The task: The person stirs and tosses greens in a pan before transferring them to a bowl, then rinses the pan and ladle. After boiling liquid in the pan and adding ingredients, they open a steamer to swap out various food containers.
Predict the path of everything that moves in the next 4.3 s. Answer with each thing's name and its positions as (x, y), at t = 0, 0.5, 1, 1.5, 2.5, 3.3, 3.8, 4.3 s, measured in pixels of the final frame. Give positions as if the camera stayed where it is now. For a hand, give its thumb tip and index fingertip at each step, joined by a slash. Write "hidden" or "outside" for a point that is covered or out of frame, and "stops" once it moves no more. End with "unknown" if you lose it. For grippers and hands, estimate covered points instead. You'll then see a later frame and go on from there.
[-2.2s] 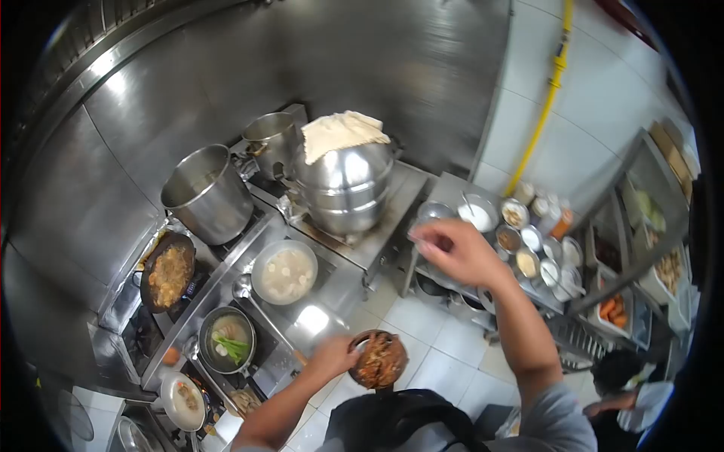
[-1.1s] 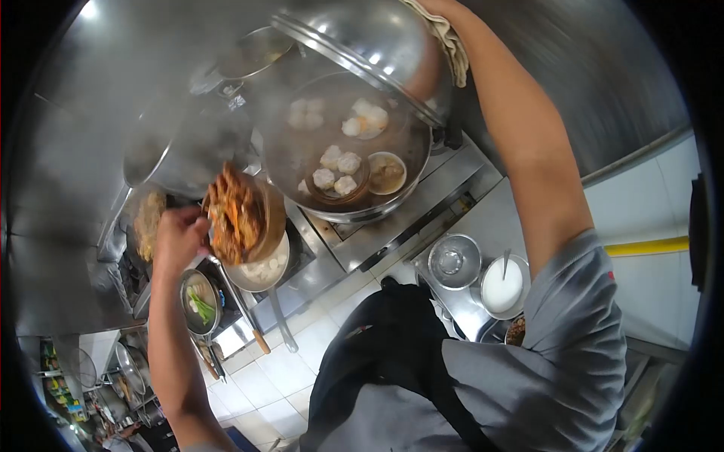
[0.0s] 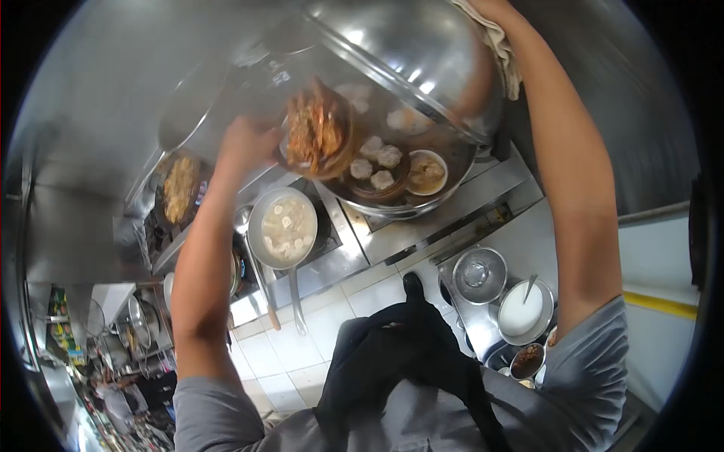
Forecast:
domed steel steamer lid: (413, 62) (430, 59) (419, 38) (441, 29) hidden (399, 64) (446, 24) (479, 11)
cream cloth: (500, 47) (500, 44) (493, 14) (515, 20) hidden (464, 20) (520, 27) (566, 19)
bamboo basket of chicken feet: (316, 132) (351, 252) (355, 239) stops
bamboo basket of orange-topped dumplings: (408, 120) (408, 120) (408, 120) (410, 109) outside hidden hidden hidden
left hand: (274, 130)/(274, 138) (328, 254)/(325, 253) (331, 198)/(330, 201) (395, 81)/(393, 77) outside (217, 357)/(211, 344) (371, 102)/(374, 100) (430, 82)/(421, 79)
right hand: outside outside outside outside (308, 105)/(313, 78) outside outside/(509, 9) outside/(546, 0)

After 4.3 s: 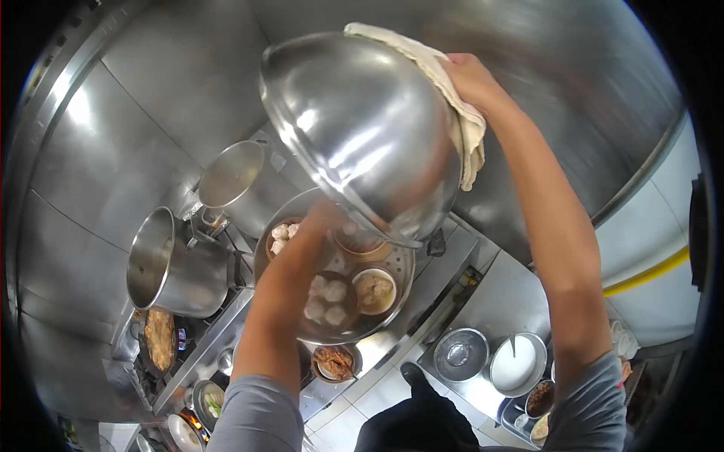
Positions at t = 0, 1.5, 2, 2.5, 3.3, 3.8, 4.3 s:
domed steel steamer lid: (362, 136) (303, 225) (433, 189) (390, 143) (390, 130) (324, 273) (334, 276)
cream cloth: (450, 90) (339, 351) (505, 139) (479, 67) (529, 70) (275, 228) (285, 241)
bamboo basket of chicken feet: (334, 363) (334, 363) (333, 360) (322, 402) hidden hidden hidden
left hand: (352, 204)/(343, 202) outside (318, 366)/(312, 364) (305, 400)/(296, 394) (349, 188)/(356, 180) (160, 434)/(157, 428) outside
right hand: (431, 56)/(430, 69) (343, 216)/(394, 146) (528, 103)/(513, 88) (493, 40)/(487, 34) (538, 26)/(527, 21) (262, 211)/(262, 186) (276, 228)/(274, 206)

